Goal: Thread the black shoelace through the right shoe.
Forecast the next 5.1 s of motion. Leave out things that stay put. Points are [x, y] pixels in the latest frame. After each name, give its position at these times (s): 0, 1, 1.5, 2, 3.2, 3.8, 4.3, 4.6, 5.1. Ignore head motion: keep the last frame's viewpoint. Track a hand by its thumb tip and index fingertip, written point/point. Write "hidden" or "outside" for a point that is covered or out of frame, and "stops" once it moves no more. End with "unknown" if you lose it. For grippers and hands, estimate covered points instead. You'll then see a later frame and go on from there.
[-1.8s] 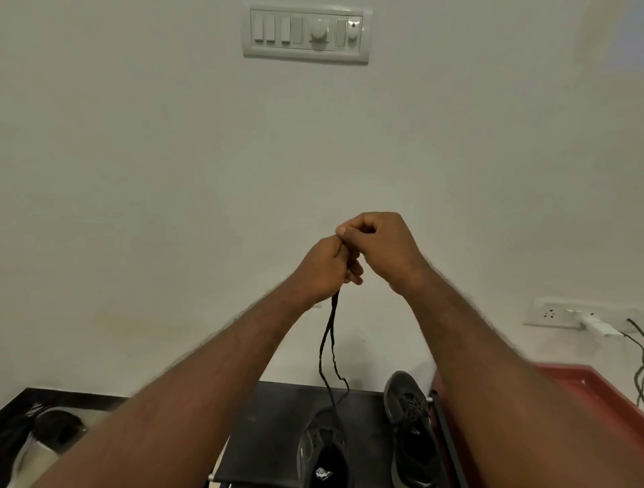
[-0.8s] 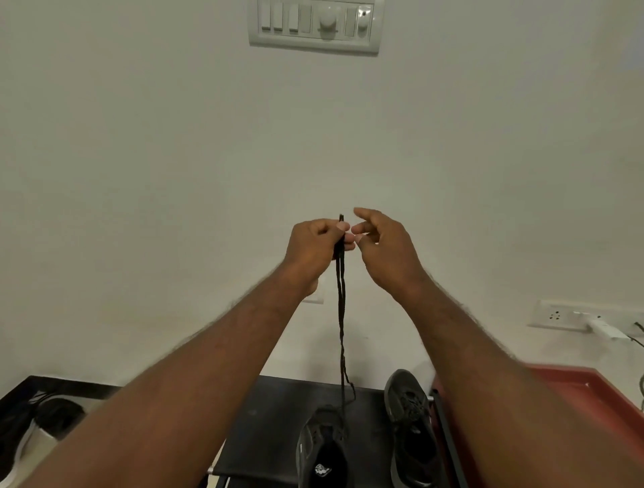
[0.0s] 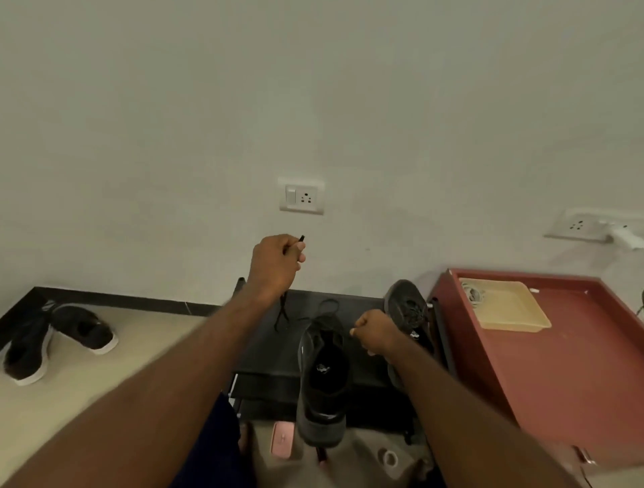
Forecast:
black shoelace: [284, 302] [295, 314] [337, 175] [356, 110] [366, 248] [277, 302] [296, 328] stops
black sneaker with grey sole: [324, 377] [324, 377] [324, 377] [324, 377] [324, 377] [324, 377] [331, 376] [334, 401] [338, 402]
left hand: [299, 242]/[306, 251] [303, 264]/[308, 270] [341, 32]/[347, 39] outside [320, 134]/[331, 134] [301, 322]/[300, 333] [309, 373]/[308, 378] [314, 396]/[306, 369] [351, 384]/[340, 387]
right hand: [354, 333]/[357, 336] [347, 319]/[346, 326] [351, 259]/[356, 256] [369, 8]/[378, 7] [375, 186]/[368, 186] [344, 351]/[358, 368] [343, 398]/[349, 404] [345, 423]/[347, 431] [344, 436]/[341, 435]

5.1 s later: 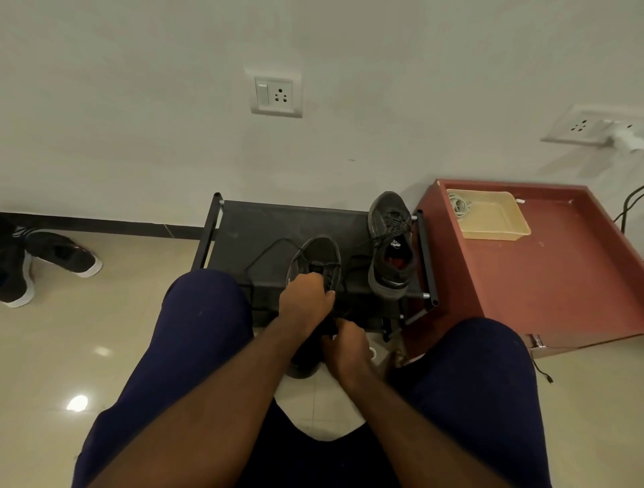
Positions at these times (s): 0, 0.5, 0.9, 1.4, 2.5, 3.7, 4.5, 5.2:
black shoelace: [277, 242] [336, 272] [333, 274] [336, 271] [336, 269] [332, 267] [330, 267] [337, 270]
black sneaker with grey sole: [315, 302] [309, 298] [298, 299] [305, 281] [305, 284] [291, 286] stops
left hand: [332, 289]/[321, 293] [323, 308]/[327, 308] [317, 309]/[322, 306] [325, 304]/[328, 302] [326, 306]/[328, 297] [322, 295]/[321, 272] [321, 299]/[312, 260] [322, 297]/[324, 263]
right hand: [325, 333]/[322, 333] [358, 300]/[366, 277] [345, 284]/[345, 272] [341, 276]/[355, 258] [339, 281]/[347, 263] [331, 287]/[333, 293] [326, 281]/[334, 281] [351, 287]/[341, 293]

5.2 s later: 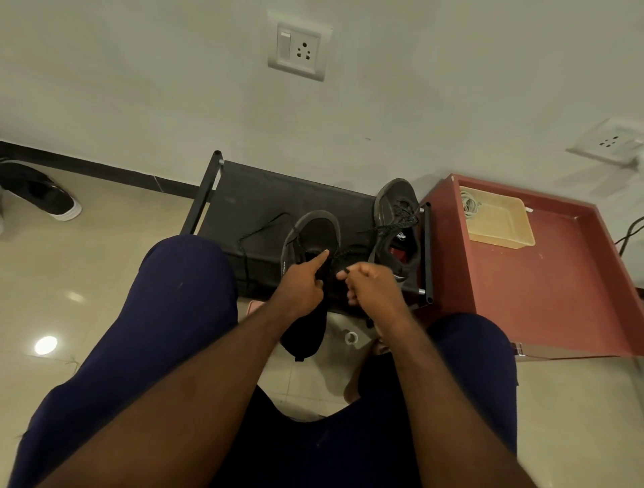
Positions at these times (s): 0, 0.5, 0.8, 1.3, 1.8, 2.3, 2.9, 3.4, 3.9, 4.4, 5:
black shoelace: [342, 257] [345, 256] [336, 264] [347, 267] [346, 256] [362, 273] [341, 233] [336, 231] [286, 223] [300, 216] [322, 232]
black sneaker with grey sole: [308, 282] [309, 283] [308, 283] [309, 281] [309, 282] [309, 282] [310, 277] [310, 278] [310, 277] [305, 263] [305, 263]
left hand: [319, 281]/[326, 246] [319, 280]/[324, 247] [319, 281]/[324, 248] [318, 277]/[322, 244] [318, 278]/[323, 246] [319, 278]/[323, 248] [319, 266]/[318, 236] [300, 238]/[306, 220] [293, 243]/[286, 238] [293, 215]/[297, 222] [294, 215]/[298, 230]
right hand: [352, 275]/[341, 280] [360, 277]/[351, 286] [335, 276]/[334, 283] [378, 249]/[377, 255] [366, 250]/[372, 272] [400, 249]/[407, 266] [347, 249]/[365, 227] [334, 286]/[340, 259] [335, 278]/[336, 259] [328, 253]/[325, 247] [338, 236]/[325, 247]

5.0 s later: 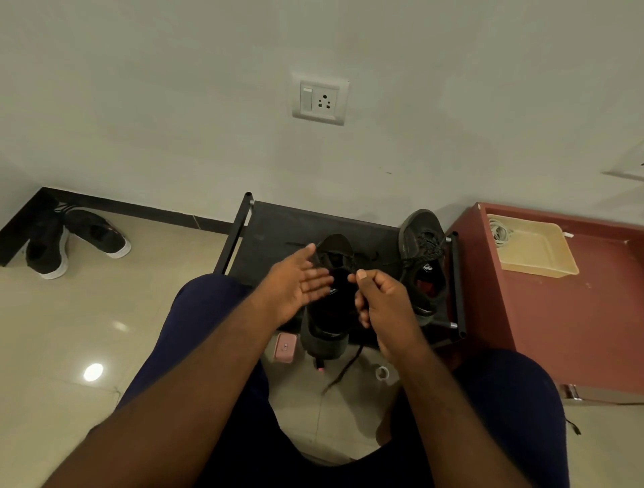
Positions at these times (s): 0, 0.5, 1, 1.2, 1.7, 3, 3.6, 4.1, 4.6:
black shoelace: [344, 270] [314, 284] [346, 284] [343, 279] [357, 276] [309, 259] stops
left hand: [317, 253]/[322, 266] [269, 238]/[278, 240] [351, 293]/[351, 283] [339, 281]/[337, 278] [316, 293]/[314, 267] [325, 320]/[316, 276] [323, 319]/[309, 278] stops
right hand: [361, 273]/[348, 283] [359, 295]/[351, 307] [353, 291]/[347, 280] [357, 294]/[355, 275] [364, 293]/[357, 293] [320, 259]/[321, 261] [320, 260]/[323, 266] [325, 263]/[328, 272] [321, 280]/[332, 286]

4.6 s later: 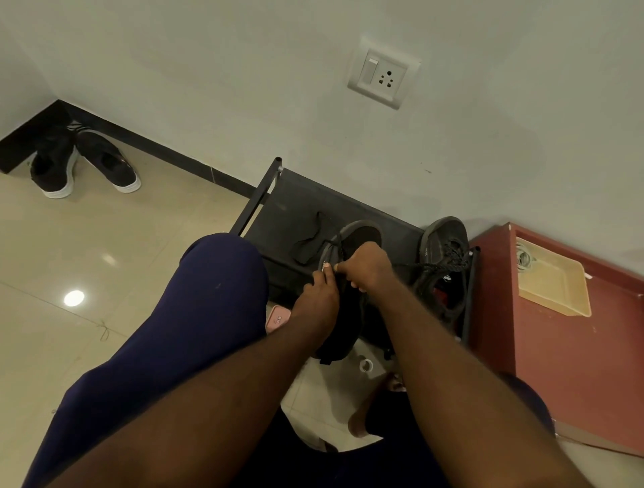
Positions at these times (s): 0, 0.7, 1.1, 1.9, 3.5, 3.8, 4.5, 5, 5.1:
black shoelace: [333, 244] [331, 244] [332, 243] [338, 248] [310, 246] [335, 258] [360, 257] [361, 253] [360, 251]
black sneaker with grey sole: [345, 292] [344, 292] [346, 291] [344, 290] [353, 280] [345, 289] stops
left hand: [333, 300]/[325, 259] [335, 301]/[327, 261] [333, 306]/[326, 259] [334, 306]/[324, 260] [323, 304]/[321, 307] [351, 295]/[330, 268] [350, 252]/[333, 254] [347, 248]/[334, 256] [344, 247]/[334, 255]
right hand: [339, 265]/[349, 273] [334, 263]/[344, 272] [352, 263]/[355, 274] [354, 275]/[356, 274] [318, 216]/[307, 218] [372, 262]/[377, 263] [373, 265]/[377, 272] stops

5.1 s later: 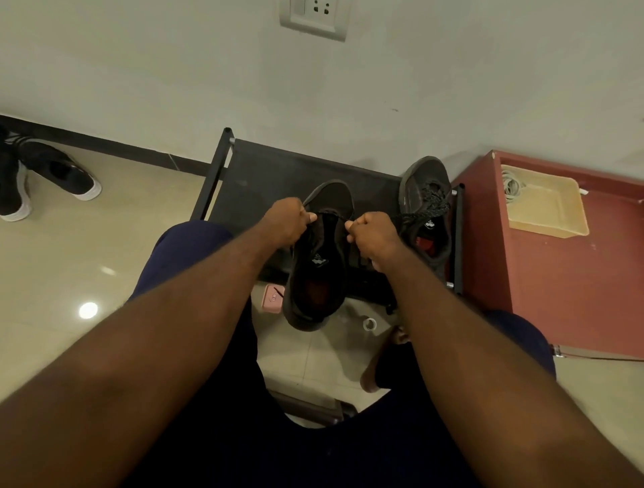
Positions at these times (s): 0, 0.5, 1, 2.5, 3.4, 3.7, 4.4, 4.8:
black shoelace: [330, 214] [327, 211] [357, 212] [336, 246] [378, 207] [349, 238] [371, 221] [379, 217]
left hand: [312, 213]/[304, 224] [306, 216]/[305, 229] [335, 239]/[312, 200] [336, 250]/[332, 268] [334, 241]/[332, 259] [331, 247]/[345, 205] [336, 229]/[338, 239] [335, 239]/[339, 187]
right hand: [351, 223]/[354, 232] [351, 225]/[348, 232] [374, 171]/[367, 171] [339, 283]/[332, 281] [416, 201]/[429, 173] [354, 239]/[351, 256] [422, 237]/[422, 212] [431, 208]/[430, 199]

